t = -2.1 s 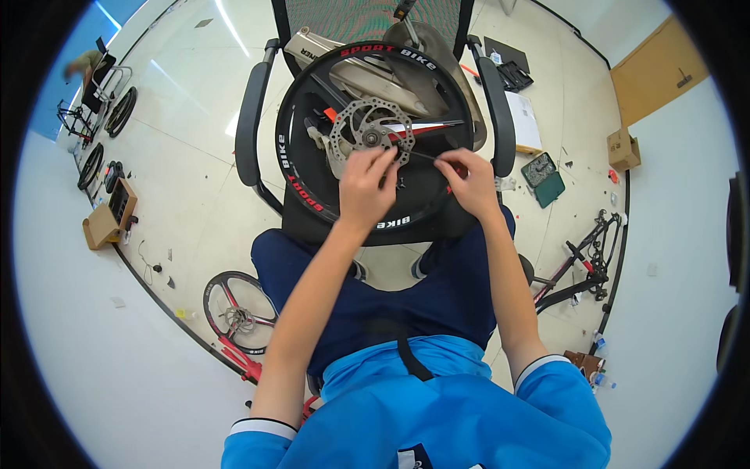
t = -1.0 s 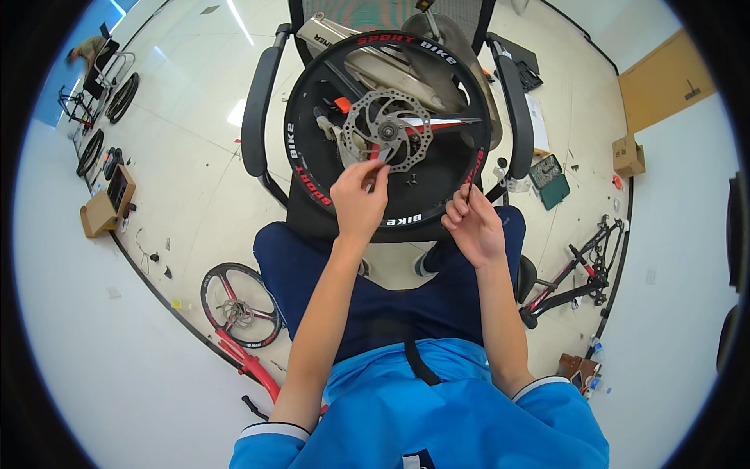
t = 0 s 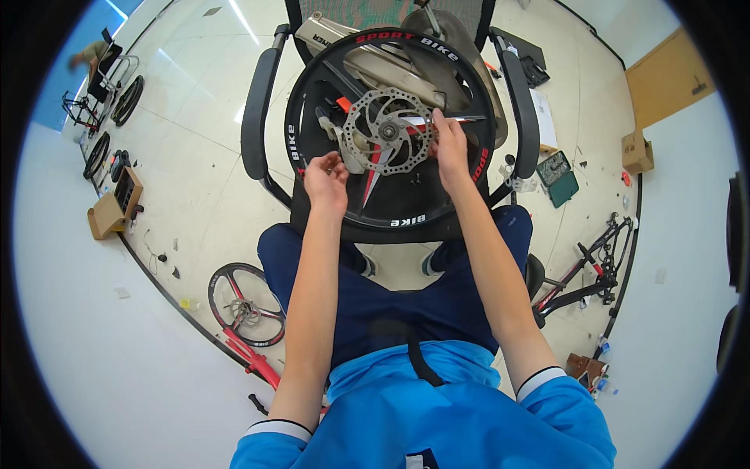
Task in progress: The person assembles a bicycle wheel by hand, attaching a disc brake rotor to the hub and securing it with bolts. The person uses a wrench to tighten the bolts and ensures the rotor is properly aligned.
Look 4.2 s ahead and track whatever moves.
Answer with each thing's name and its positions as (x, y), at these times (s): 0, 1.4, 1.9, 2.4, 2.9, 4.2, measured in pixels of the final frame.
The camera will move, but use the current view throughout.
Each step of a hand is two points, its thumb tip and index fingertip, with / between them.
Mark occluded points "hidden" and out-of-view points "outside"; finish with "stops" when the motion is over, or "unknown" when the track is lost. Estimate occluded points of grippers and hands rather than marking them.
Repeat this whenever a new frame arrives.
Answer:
black hex key: (442, 108) hidden (401, 232) (401, 234) (429, 133) (426, 125)
small black bolt: (329, 169) hidden (386, 219) (385, 223) (398, 137) (400, 135)
left hand: (321, 155)/(334, 153) (373, 192)/(356, 172) (383, 230)/(365, 214) (380, 224)/(378, 212) (396, 148)/(393, 139) (400, 145)/(397, 134)
right hand: (435, 110)/(432, 125) (441, 111)/(437, 124) (389, 235)/(390, 235) (392, 246)/(395, 243) (407, 144)/(408, 143) (404, 135)/(411, 138)

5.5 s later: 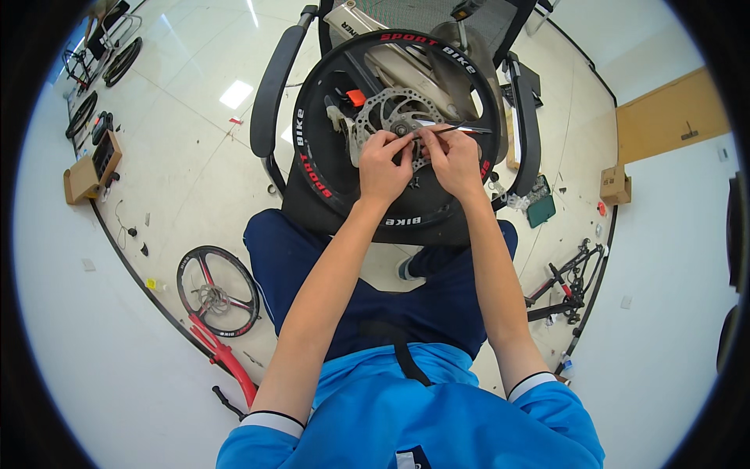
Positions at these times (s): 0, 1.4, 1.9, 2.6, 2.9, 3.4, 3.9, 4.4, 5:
black hex key: (446, 130) (434, 135) (432, 129) (432, 141) (432, 129) (434, 141) (430, 146) (431, 147) (439, 143)
right hand: (424, 134)/(421, 131) (420, 142)/(419, 134) (418, 141)/(420, 134) (419, 145)/(419, 133) (418, 138)/(420, 131) (418, 141)/(419, 132) (417, 144)/(415, 133) (412, 145)/(413, 133) (423, 144)/(422, 134)

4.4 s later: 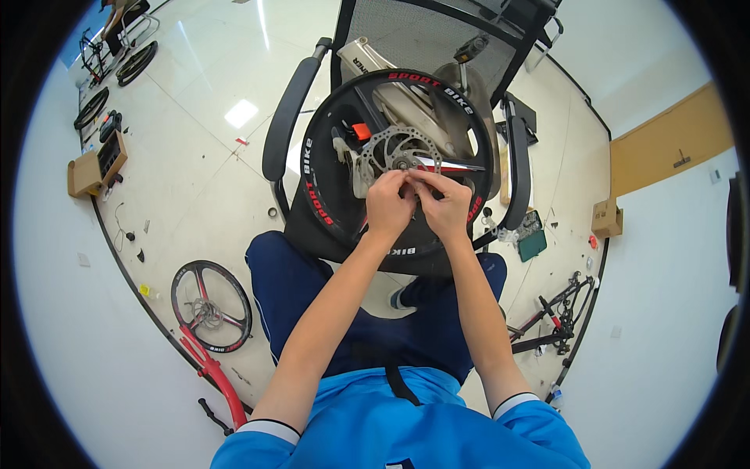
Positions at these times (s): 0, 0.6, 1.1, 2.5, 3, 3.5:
black hex key: (430, 185) (437, 181) (435, 187) (418, 175) stops
right hand: (413, 182)/(414, 171) (423, 181)/(423, 172) (420, 182)/(420, 171) (433, 175)/(430, 169) (430, 166)/(427, 159) (428, 165)/(424, 159)

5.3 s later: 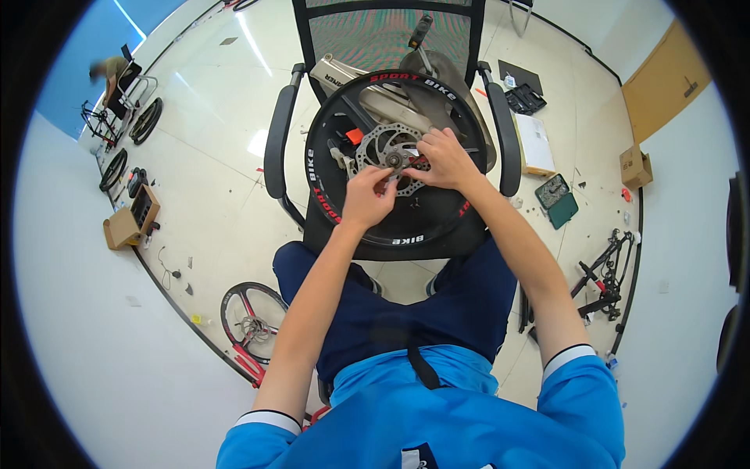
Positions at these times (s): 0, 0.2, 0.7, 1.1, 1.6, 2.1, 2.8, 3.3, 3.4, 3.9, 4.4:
black three-spoke bicycle wheel: (396, 158) (396, 158) (405, 171) (400, 179) (390, 150) (387, 158) stops
silver disc brake rotor: (394, 158) (393, 159) (404, 181) (401, 185) (391, 158) (385, 159) stops
black hex key: (410, 165) (416, 158) (431, 183) (442, 201) (432, 149) (432, 190) (434, 207) hidden hidden hidden hidden
small black bolt: (415, 203) (415, 203) (415, 203) (415, 203) (415, 203) (422, 194) (418, 206) (392, 161) stops
left hand: (394, 176)/(394, 166) (366, 148)/(367, 142) (428, 138)/(412, 144) (430, 143)/(410, 152) (387, 109)/(377, 130) (357, 132)/(351, 134) (405, 216)/(402, 209) (361, 186)/(353, 180) (363, 199)/(356, 194) (370, 241)/(368, 239) (378, 228)/(375, 227)
right hand: (407, 172)/(426, 157) (401, 175)/(426, 162) (405, 186)/(427, 176) (427, 199)/(439, 210) (423, 152)/(432, 162) (425, 194)/(431, 191) (423, 208)/(425, 205) (395, 170)/(396, 163) (396, 172)/(396, 166) (401, 179)/(400, 174) (395, 172)/(404, 171)

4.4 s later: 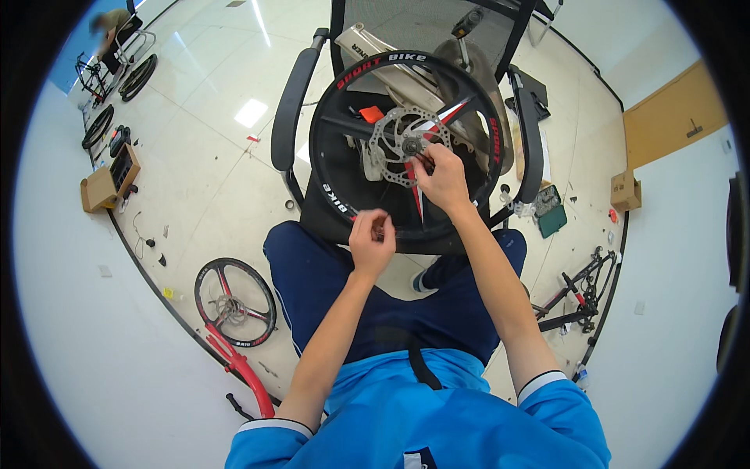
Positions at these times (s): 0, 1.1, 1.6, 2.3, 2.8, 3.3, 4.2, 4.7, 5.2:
black hex key: hidden (424, 145) (444, 152) (450, 150) (445, 149) (426, 150) (459, 151) (458, 155) (451, 149)
left hand: (386, 217)/(384, 215) (410, 160)/(409, 154) (412, 157)/(411, 151) stops
right hand: (414, 160)/(424, 160) (416, 155)/(420, 154) (438, 147)/(431, 154) (443, 148)/(436, 154) (436, 148)/(430, 149) (419, 155)/(419, 150) (447, 148)/(445, 149) (444, 152)/(443, 156) (437, 148)/(435, 150)

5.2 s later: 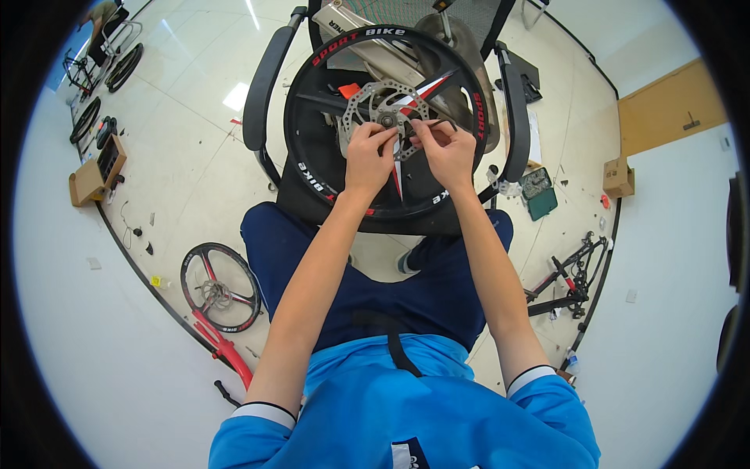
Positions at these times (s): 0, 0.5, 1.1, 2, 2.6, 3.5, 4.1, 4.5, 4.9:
black hex key: (431, 124) (426, 121) (409, 130) (396, 122) (407, 136) (412, 134) (414, 134) (412, 128) (411, 138)
right hand: (416, 123)/(415, 126) (410, 120)/(408, 122) (395, 132)/(396, 123) (391, 135)/(394, 122) (391, 136)/(393, 127) (403, 135)/(400, 123) (405, 136)/(404, 126) (400, 131)/(407, 125) (397, 135)/(399, 129)

